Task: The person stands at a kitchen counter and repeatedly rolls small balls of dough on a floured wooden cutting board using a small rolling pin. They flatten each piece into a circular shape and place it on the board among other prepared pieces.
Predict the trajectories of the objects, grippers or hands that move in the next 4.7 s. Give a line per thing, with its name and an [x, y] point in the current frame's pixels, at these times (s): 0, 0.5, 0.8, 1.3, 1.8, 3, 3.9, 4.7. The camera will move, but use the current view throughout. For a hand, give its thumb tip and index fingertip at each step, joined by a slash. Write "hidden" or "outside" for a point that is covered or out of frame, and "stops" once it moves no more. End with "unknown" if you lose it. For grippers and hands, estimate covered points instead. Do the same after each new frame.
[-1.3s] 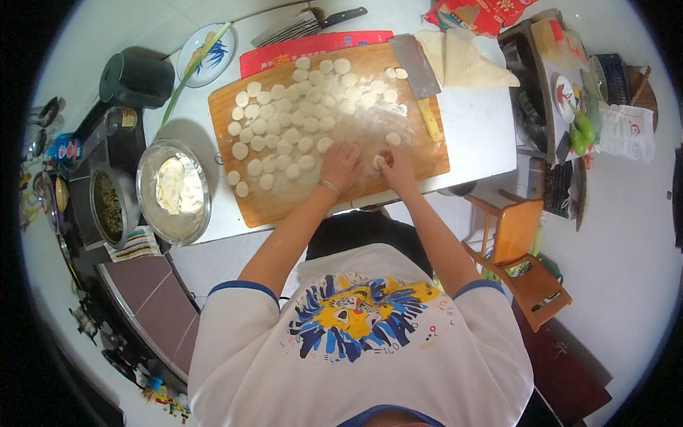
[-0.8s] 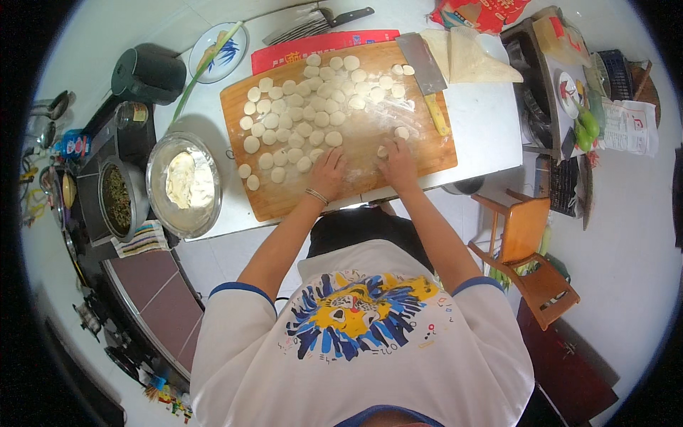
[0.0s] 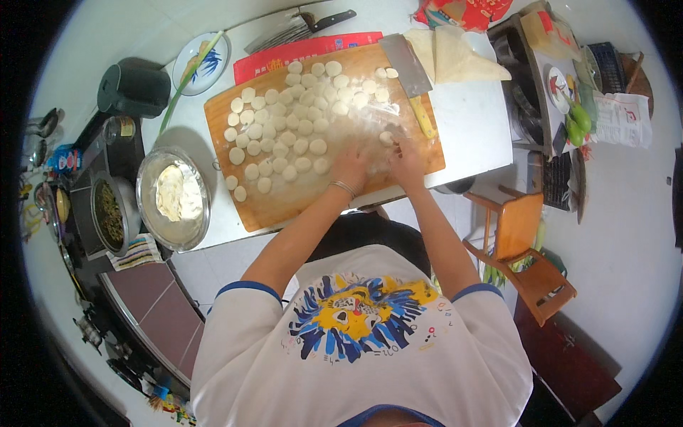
small white dough piece: [380, 73] [380, 73] [373, 104] [361, 158] [362, 158] hidden hidden hidden
small white dough piece: [392, 73] [392, 73] [392, 73] [392, 73] [392, 73] hidden [356, 165] hidden
left hand: [365, 170]/[364, 146] [377, 154]/[364, 125] [366, 175]/[366, 153] [339, 146]/[339, 132] [327, 173]/[325, 157] [384, 158]/[371, 130] [321, 161]/[319, 146] [378, 152]/[372, 130]
right hand: [388, 152]/[393, 141] [394, 82]/[392, 70] [392, 84]/[394, 78] [360, 171]/[359, 156] [367, 163]/[365, 151] [385, 82]/[375, 68] [360, 170]/[361, 159] [390, 160]/[392, 148]

